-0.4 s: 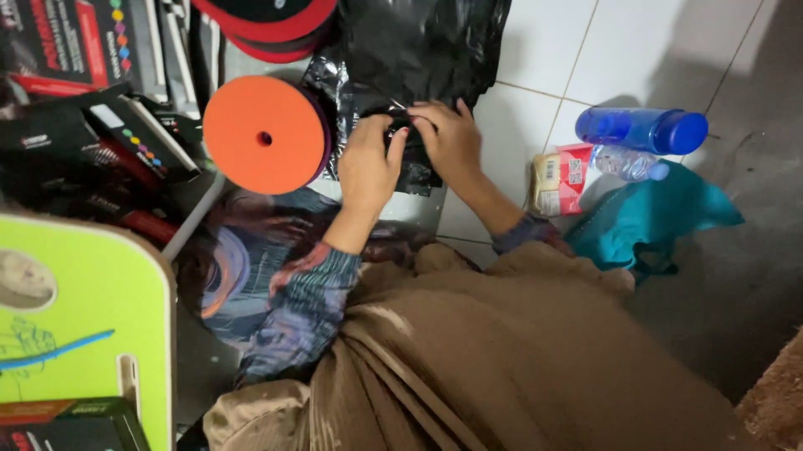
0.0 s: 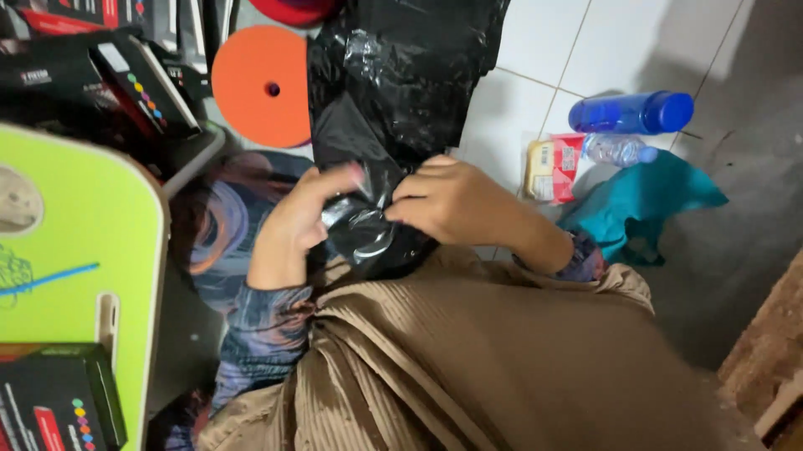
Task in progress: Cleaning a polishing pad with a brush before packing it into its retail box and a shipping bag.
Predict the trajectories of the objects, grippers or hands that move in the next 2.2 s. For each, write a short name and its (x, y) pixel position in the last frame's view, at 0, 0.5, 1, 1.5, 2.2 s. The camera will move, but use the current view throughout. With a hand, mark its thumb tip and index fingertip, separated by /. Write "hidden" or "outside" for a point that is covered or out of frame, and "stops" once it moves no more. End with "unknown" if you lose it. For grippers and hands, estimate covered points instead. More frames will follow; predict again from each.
black plastic shipping bag: (370, 169) (87, 326) outside outside outside
black and red polishing pad box: (56, 403) (56, 403) (56, 403) (56, 403) outside
blue-handled brush: (44, 279) (44, 279) (44, 279) outside hidden
left hand: (337, 160)/(366, 166) (149, 380)/(119, 366) outside outside outside
right hand: (389, 226)/(397, 214) (224, 302)/(200, 243) outside outside outside

